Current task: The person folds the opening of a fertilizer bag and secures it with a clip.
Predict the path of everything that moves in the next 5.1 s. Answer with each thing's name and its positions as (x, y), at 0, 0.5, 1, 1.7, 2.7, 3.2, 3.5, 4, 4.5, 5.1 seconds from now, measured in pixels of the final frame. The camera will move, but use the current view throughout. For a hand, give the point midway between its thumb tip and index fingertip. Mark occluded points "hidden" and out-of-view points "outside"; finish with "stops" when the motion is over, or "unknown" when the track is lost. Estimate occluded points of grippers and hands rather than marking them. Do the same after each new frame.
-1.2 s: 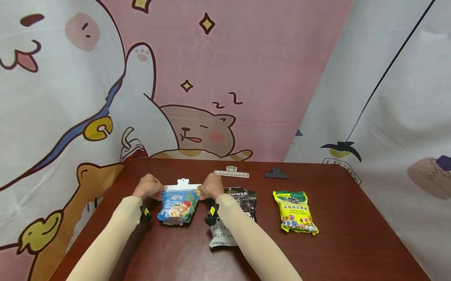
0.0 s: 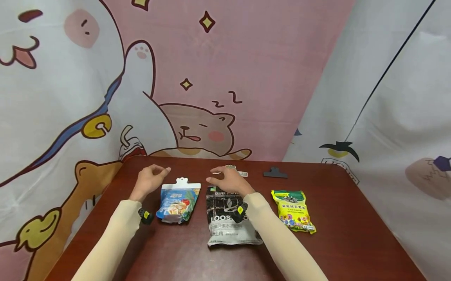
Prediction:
black and white Loose Soil bag: (231, 215) (231, 215) (231, 215) (233, 215) (233, 216) (233, 214) (234, 212) (234, 207) (234, 202) (234, 196)
left hand: (171, 170) (194, 168) (212, 177) (217, 194) (216, 194) (215, 190) (215, 188) (214, 183) (214, 180) (215, 177)
right hand: (214, 176) (234, 176) (247, 180) (259, 189) (257, 195) (259, 192) (259, 190) (262, 184) (264, 182) (268, 181)

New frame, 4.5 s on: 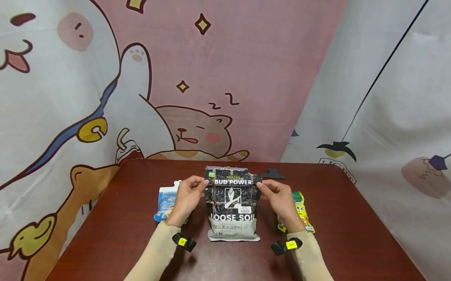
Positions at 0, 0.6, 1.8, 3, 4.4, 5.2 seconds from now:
left hand: (212, 182) (213, 180) (212, 173) (216, 185) (239, 188) (239, 187)
right hand: (262, 183) (266, 183) (266, 178) (261, 187) (243, 188) (240, 187)

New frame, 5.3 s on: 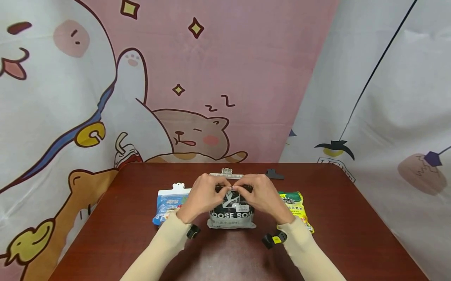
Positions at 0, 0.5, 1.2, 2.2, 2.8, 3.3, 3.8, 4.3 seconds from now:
left hand: (236, 189) (231, 190) (230, 190) (227, 190) (224, 189) (222, 189) (219, 188) (217, 187)
right hand: (237, 189) (243, 190) (243, 190) (246, 190) (249, 189) (249, 191) (253, 190) (255, 190)

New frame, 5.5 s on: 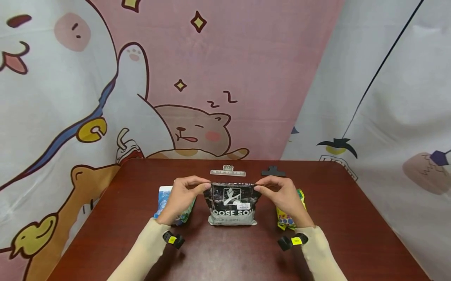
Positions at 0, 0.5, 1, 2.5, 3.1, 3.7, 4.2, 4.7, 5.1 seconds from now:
left hand: (215, 184) (215, 177) (216, 165) (231, 167) (235, 170) (234, 170) stops

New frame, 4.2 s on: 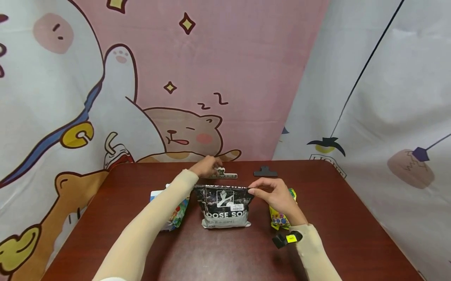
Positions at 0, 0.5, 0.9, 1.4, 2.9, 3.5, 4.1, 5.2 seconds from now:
white patterned bag clip: (222, 175) (222, 175) (221, 176) (216, 173) (203, 165) (203, 169) (204, 178) (215, 183)
left hand: (226, 171) (225, 172) (224, 173) (219, 169) (203, 162) (201, 165) (201, 172) (209, 178)

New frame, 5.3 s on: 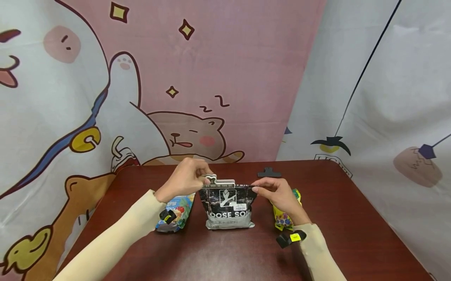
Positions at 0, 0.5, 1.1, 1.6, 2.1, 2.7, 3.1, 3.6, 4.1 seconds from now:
white patterned bag clip: (215, 183) (222, 184) (227, 185) (230, 185) (232, 185) (231, 184) (229, 185) stops
left hand: (212, 180) (219, 180) (225, 180) (229, 181) (232, 181) (235, 183) (231, 181) (221, 185) (213, 185)

